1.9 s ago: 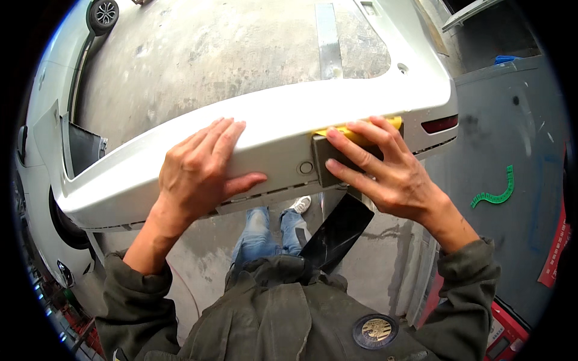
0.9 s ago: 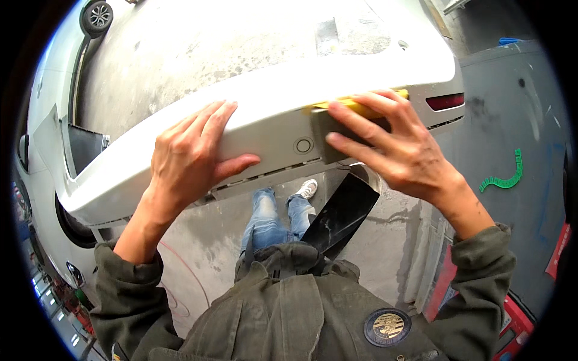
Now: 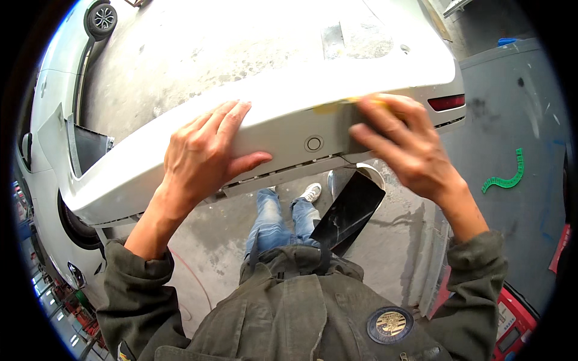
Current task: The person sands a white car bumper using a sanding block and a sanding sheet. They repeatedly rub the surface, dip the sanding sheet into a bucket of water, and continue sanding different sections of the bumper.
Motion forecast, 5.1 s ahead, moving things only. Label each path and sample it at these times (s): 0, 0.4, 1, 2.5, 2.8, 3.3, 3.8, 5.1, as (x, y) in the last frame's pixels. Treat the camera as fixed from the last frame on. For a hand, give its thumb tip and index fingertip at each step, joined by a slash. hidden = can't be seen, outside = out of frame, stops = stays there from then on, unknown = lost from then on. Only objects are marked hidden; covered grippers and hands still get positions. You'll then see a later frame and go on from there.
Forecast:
sanding block with yellow sandpaper: (372, 125) (446, 147) (435, 193) (398, 219) (375, 230) (378, 209) hidden hidden
black sanding sheet: (349, 213) (349, 213) (349, 213) (349, 213) (349, 213) (349, 213) (391, 232) hidden
left hand: (264, 156)/(246, 101) (286, 179)/(308, 116) (290, 190)/(326, 124) (325, 182)/(353, 107) (298, 182)/(339, 113) (237, 172)/(255, 133) (261, 143)/(264, 100) outside
right hand: (380, 148)/(364, 128) (440, 170)/(453, 137) (423, 210)/(444, 184) (393, 224)/(410, 208) (387, 224)/(381, 220) (402, 205)/(397, 203) (394, 227)/(393, 215) (325, 180)/(324, 180)

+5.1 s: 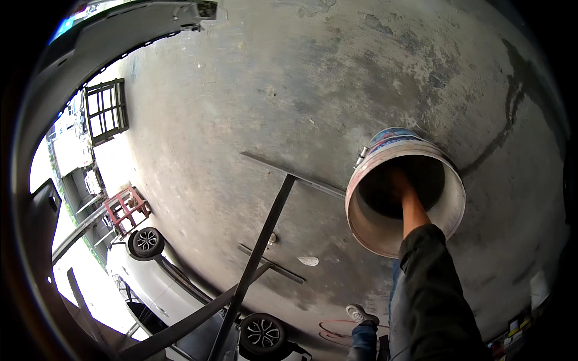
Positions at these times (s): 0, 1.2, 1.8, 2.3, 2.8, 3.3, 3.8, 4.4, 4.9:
black sanding sheet: hidden hidden hidden (448, 285) (392, 178) (392, 190) hidden outside outside
left hand: (106, 356)/(106, 348) outside outside/(105, 346) outside outside outside outside outside outside

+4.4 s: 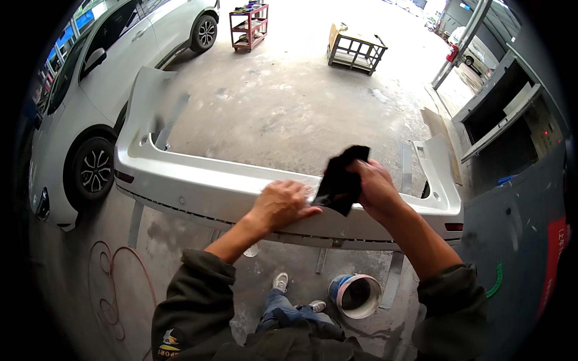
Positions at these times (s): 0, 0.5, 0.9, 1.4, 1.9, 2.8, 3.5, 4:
black sanding sheet: (342, 180) (375, 164) (457, 213) (465, 240) (459, 246) (438, 256) (426, 248) (412, 234)
left hand: (318, 213)/(305, 190) (217, 178)/(212, 173) (359, 220)/(349, 199) (406, 223)/(413, 209) (400, 232)/(413, 222) (378, 230)/(378, 201) (388, 231)/(379, 200) (382, 236)/(383, 200)
right hand: (350, 163)/(342, 164) (384, 149)/(374, 147) (469, 205)/(460, 198) (476, 238)/(467, 229) (462, 243)/(465, 234) (441, 254)/(442, 246) (424, 252)/(431, 234) (403, 235)/(410, 230)

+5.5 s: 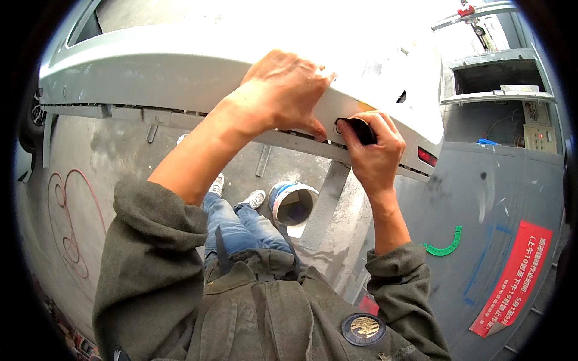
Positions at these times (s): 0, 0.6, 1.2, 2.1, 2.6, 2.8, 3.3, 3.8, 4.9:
black sanding sheet: (359, 131) (366, 131) (364, 137) (373, 137) (364, 146) (382, 142) (357, 134) (374, 135) (322, 147)
left hand: (315, 132)/(324, 76) (315, 131)/(326, 77) (314, 130)/(325, 75) (314, 132)/(325, 75) (313, 130)/(326, 74) (314, 130)/(326, 74) (314, 130)/(327, 75) (316, 130)/(327, 75) (328, 92)/(323, 73)
right hand: (342, 125)/(353, 121) (348, 125)/(358, 121) (347, 129)/(356, 126) (356, 127)/(366, 128) (354, 136)/(363, 134) (361, 132)/(372, 131) (339, 127)/(349, 124) (354, 130)/(363, 126) (312, 137)/(313, 139)

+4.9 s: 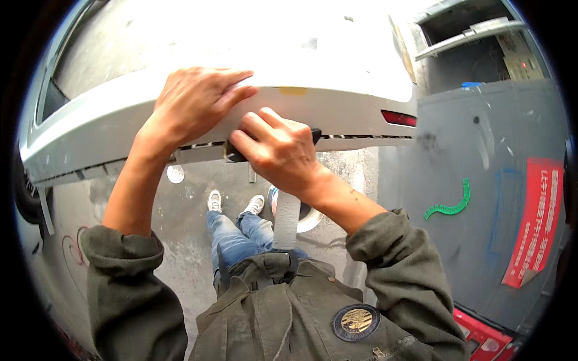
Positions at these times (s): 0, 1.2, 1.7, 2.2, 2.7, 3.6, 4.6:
black sanding sheet: (266, 146) (376, 137) (293, 214) (186, 223) (210, 195) (205, 117) (178, 131)
left hand: (254, 89)/(248, 72) (246, 90)/(243, 73) (272, 218)/(302, 207) (174, 243)/(169, 224) (154, 126)/(154, 99) (153, 92)/(162, 89) (147, 91)/(157, 84)
right hand: (254, 140)/(253, 141) (362, 136)/(375, 133) (320, 174)/(303, 164) (187, 249)/(198, 223) (190, 207)/(197, 177) (198, 148)/(206, 88) (182, 139)/(215, 106)

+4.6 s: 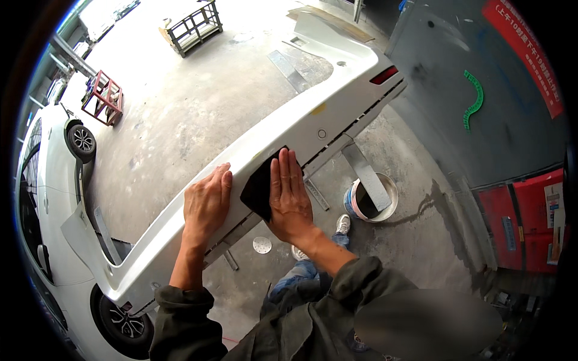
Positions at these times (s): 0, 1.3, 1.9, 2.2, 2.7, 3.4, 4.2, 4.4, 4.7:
black sanding sheet: (266, 185) (257, 219) (281, 174) (269, 192) (288, 150) (343, 95) (360, 119) (348, 143) (348, 148)
left hand: (227, 173)/(226, 169) (225, 170)/(228, 167) (209, 158)/(229, 168) (213, 163)/(227, 170) (230, 174)/(227, 168) (270, 144)/(254, 145) (276, 132)/(263, 144) stops
right hand: (270, 192)/(281, 152) (273, 219)/(252, 195) (289, 184)/(272, 152) (280, 200)/(273, 163) (291, 165)/(290, 125) (341, 114)/(336, 87) (361, 130)/(348, 103) (359, 142)/(336, 130) (358, 148)/(334, 136)

